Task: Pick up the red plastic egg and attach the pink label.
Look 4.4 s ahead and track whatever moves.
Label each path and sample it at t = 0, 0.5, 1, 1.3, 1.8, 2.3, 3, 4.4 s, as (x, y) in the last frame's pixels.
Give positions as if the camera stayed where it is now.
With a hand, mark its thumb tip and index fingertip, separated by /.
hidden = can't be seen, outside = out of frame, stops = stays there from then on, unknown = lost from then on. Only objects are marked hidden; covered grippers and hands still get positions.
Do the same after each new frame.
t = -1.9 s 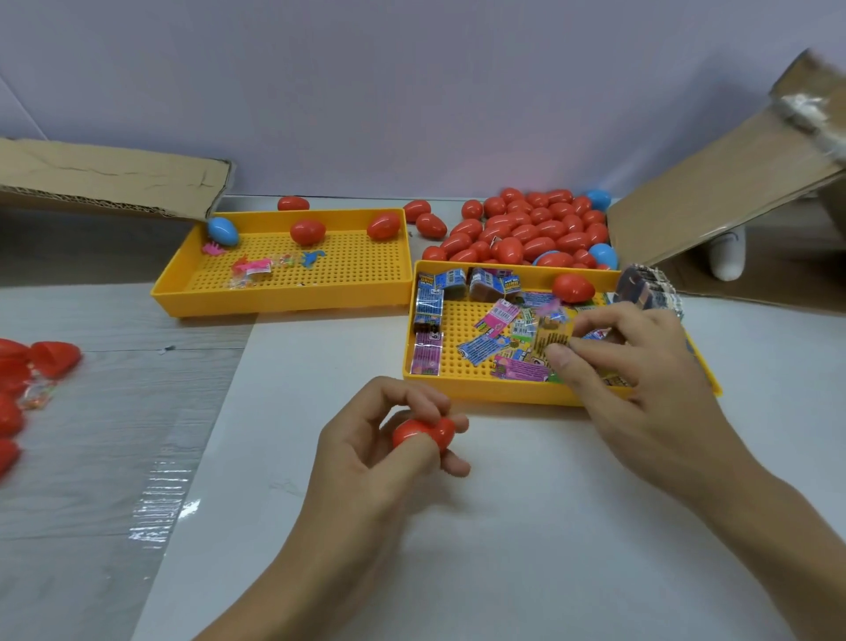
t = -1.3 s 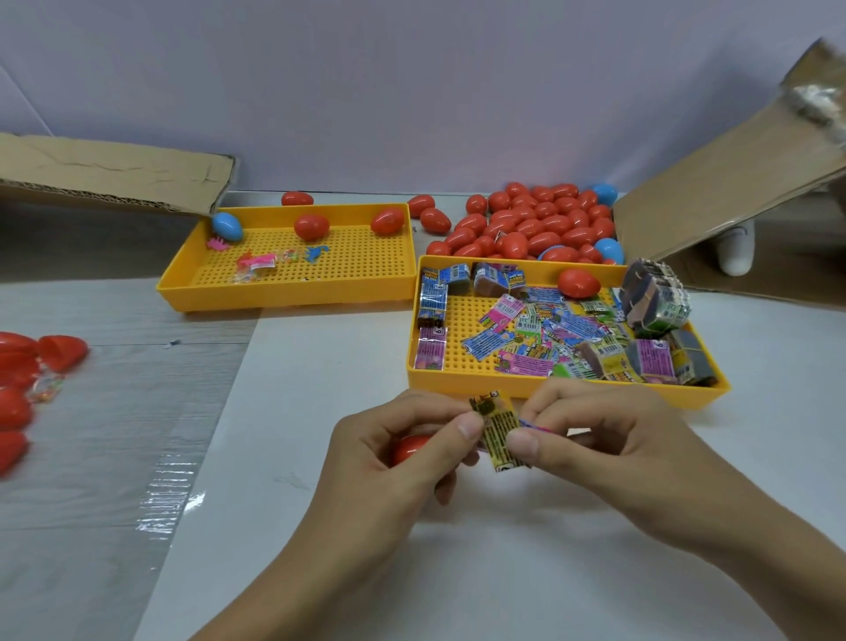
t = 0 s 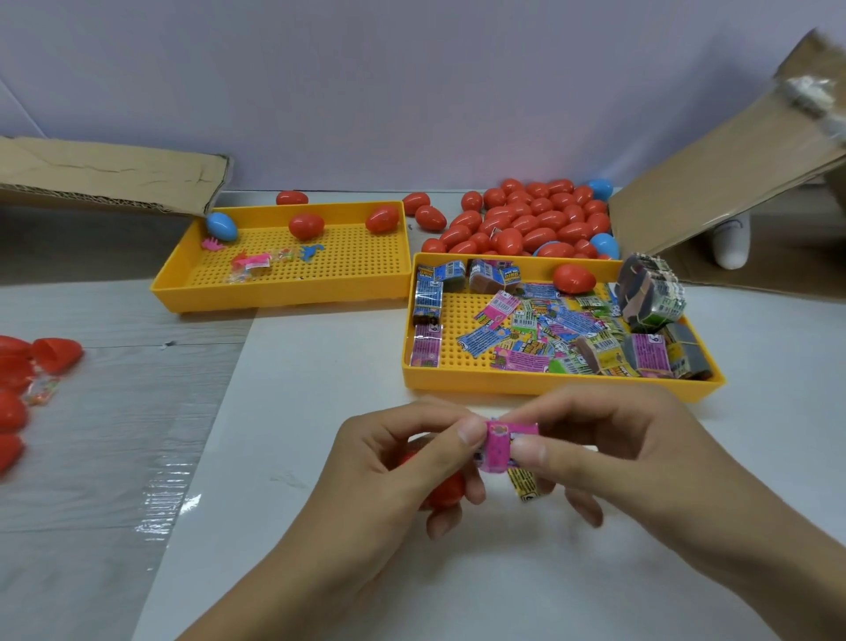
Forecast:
red plastic egg: (438, 484) (430, 484) (427, 483) (425, 482) (412, 483) (421, 492) (461, 427) (475, 438)
pink label sleeve: (504, 444) (501, 443) (524, 475) (515, 471) (499, 449) (502, 449) (503, 428) (512, 435)
left hand: (487, 429)/(499, 440) (521, 460)/(519, 430) (506, 466)/(520, 451) (505, 465)/(515, 454) (485, 436)/(502, 433) (487, 435)/(506, 430) (494, 446)/(469, 381) (493, 458)/(488, 377)
right hand: (516, 457)/(492, 432) (510, 440)/(509, 462) (534, 461)/(532, 472) (533, 474)/(535, 472) (512, 482)/(533, 488) (543, 469)/(510, 475) (525, 435)/(509, 437) (535, 406)/(511, 439)

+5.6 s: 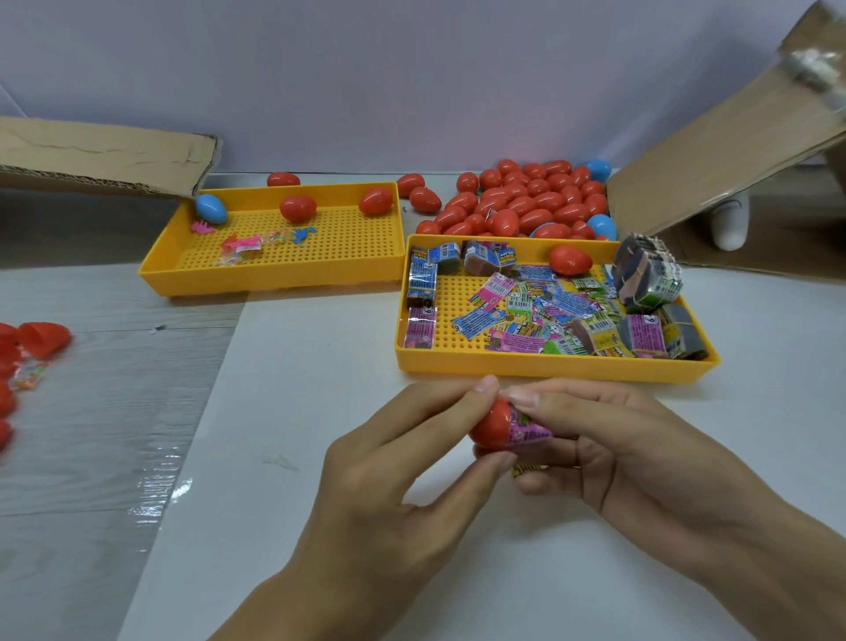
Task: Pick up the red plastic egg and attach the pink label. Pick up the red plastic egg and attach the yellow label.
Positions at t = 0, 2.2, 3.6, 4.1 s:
red plastic egg: (553, 231) (553, 231) (473, 415) (468, 413)
left hand: (516, 453)/(491, 377) (486, 417)/(490, 398) (499, 461)/(475, 378) (472, 445)/(453, 374)
right hand: (517, 409)/(480, 408) outside (542, 378)/(507, 440) (500, 411)/(480, 425)

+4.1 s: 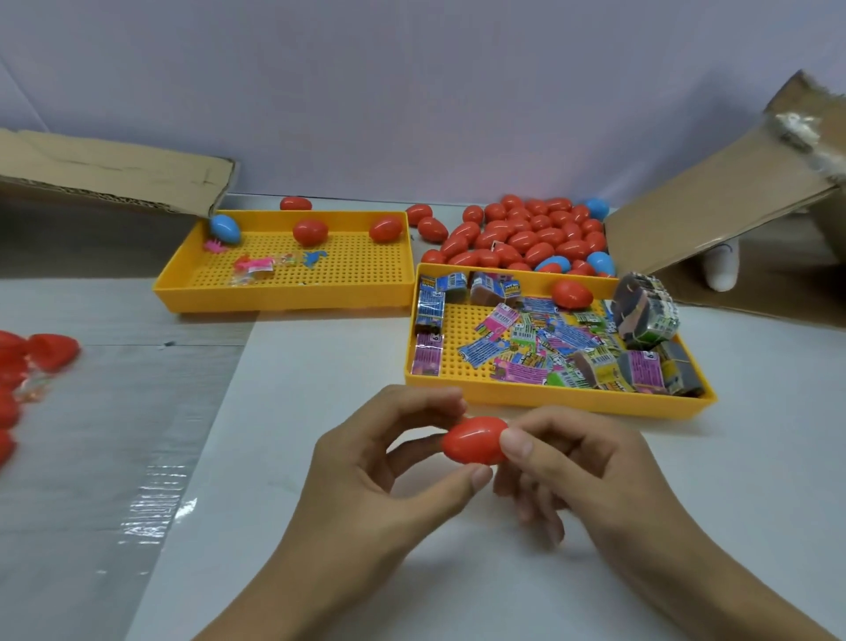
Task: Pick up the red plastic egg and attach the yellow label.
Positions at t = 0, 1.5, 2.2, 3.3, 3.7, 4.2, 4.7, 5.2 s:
yellow label sleeve: hidden hidden hidden (501, 451) (485, 433) (503, 432) (493, 451) (504, 458)
red plastic egg: (476, 441) (465, 454) (473, 473) (437, 458) (415, 450) (424, 458) (429, 465) (426, 472)
left hand: (482, 475)/(465, 403) (441, 409)/(480, 425) (460, 413)/(491, 465) (447, 443)/(474, 462) (468, 449)/(462, 450) (485, 468)/(479, 474) (486, 478)/(476, 471) (486, 478)/(480, 486)
right hand: (512, 442)/(490, 455) (493, 453)/(478, 500) (499, 434)/(506, 501) (528, 450)/(579, 498) (523, 452)/(499, 415) (507, 465)/(500, 456) (512, 494)/(498, 484) (509, 481)/(508, 453)

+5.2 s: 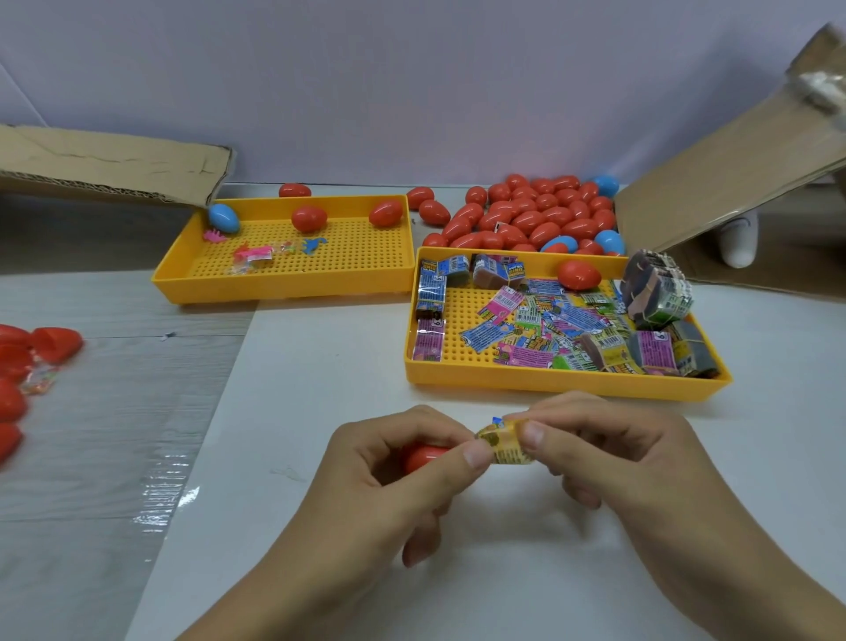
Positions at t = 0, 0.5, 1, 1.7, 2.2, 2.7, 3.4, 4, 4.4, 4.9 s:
yellow label sleeve: (505, 444) (520, 463) (521, 465) (525, 470) (519, 483) (519, 488) (524, 481) (529, 477) (535, 476) (528, 459)
red plastic egg: (426, 459) (444, 460) (466, 456) (472, 465) (471, 474) (473, 480) (477, 464) (493, 457) (499, 458) (493, 446)
left hand: (485, 464)/(480, 472) (473, 489)/(498, 463) (503, 502)/(506, 434) (505, 499)/(507, 451) (514, 509)/(519, 440) (512, 515)/(525, 436) (497, 483)/(500, 416) (495, 479)/(488, 416) (507, 483)/(498, 406) (505, 482)/(492, 406)
right hand: (508, 467)/(508, 439) (530, 450)/(510, 429) (532, 445)/(513, 425) (531, 446)/(515, 432) (525, 458)/(505, 448) (530, 460)/(502, 443) (540, 482)/(516, 462) (526, 461)/(497, 460) (525, 452)/(477, 465) (526, 430)/(473, 451)

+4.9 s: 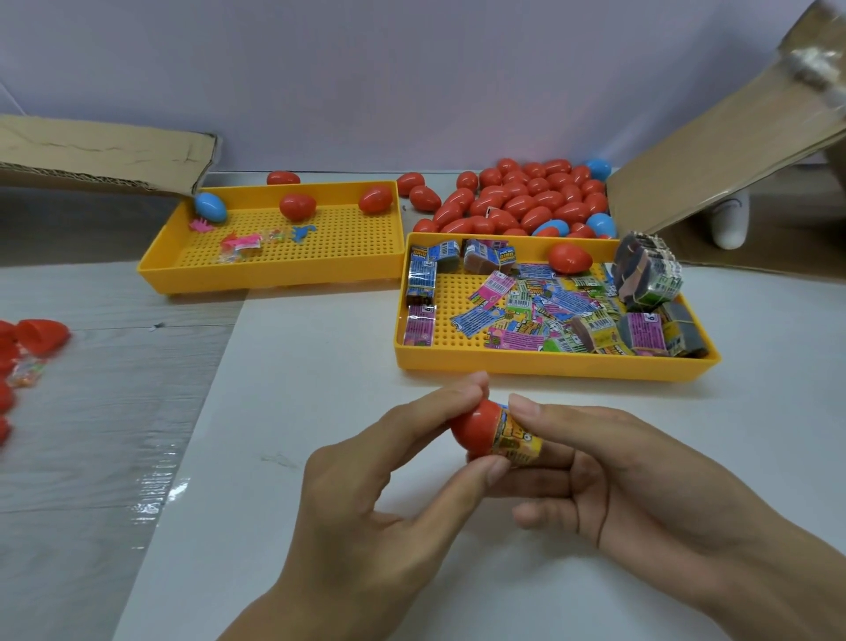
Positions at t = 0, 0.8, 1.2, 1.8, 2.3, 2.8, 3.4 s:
yellow label sleeve: (516, 439) (519, 451) (520, 453) (526, 455) (517, 439) (530, 454) (516, 451)
red plastic egg: (481, 427) (488, 436) (488, 440) (495, 438) (489, 427) (505, 449) (505, 450)
left hand: (493, 462)/(479, 386) (507, 473)/(481, 387) (503, 479)/(485, 395) (507, 480)/(488, 395) (494, 462)/(482, 379) (505, 476)/(494, 397) (515, 476)/(505, 379)
right hand: (512, 410)/(462, 432) (516, 423)/(478, 446) (485, 432)/(471, 440) (518, 424)/(477, 421) (508, 406)/(475, 435) (515, 415)/(468, 438) (508, 417)/(482, 454)

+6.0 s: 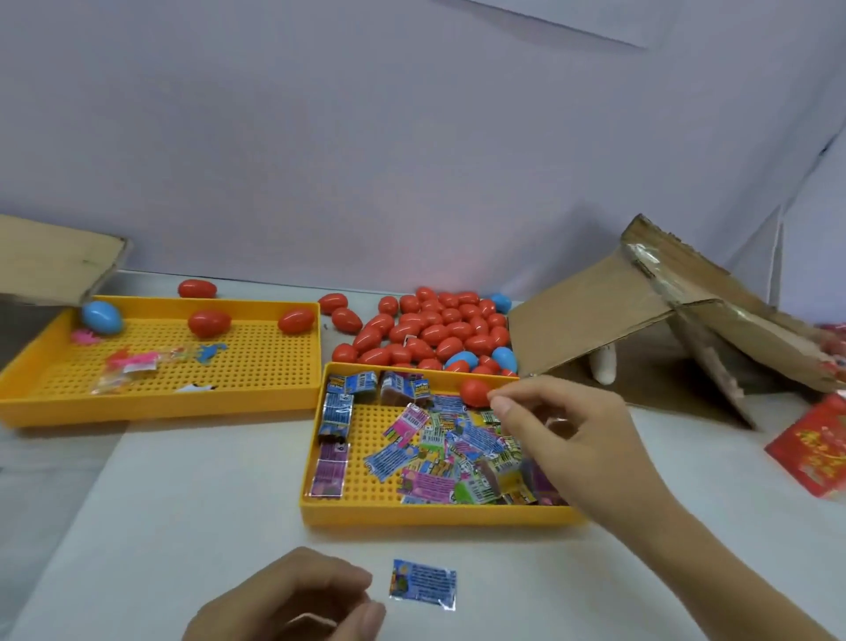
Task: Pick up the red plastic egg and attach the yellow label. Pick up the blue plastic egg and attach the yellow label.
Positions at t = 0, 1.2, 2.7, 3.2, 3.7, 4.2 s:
blue plastic egg: (461, 359) (368, 554) (378, 591) (377, 596) (370, 608) (350, 594)
left hand: (412, 619)/outside (364, 607)/(343, 502) (358, 633)/(363, 553) (359, 638)/(365, 564) (355, 633)/(363, 564) (364, 637)/(361, 558)
right hand: (493, 403)/(484, 407) (371, 574)/(370, 534) (402, 615)/(385, 563) outside/(385, 569) (391, 637)/(380, 577) (460, 545)/(447, 537)

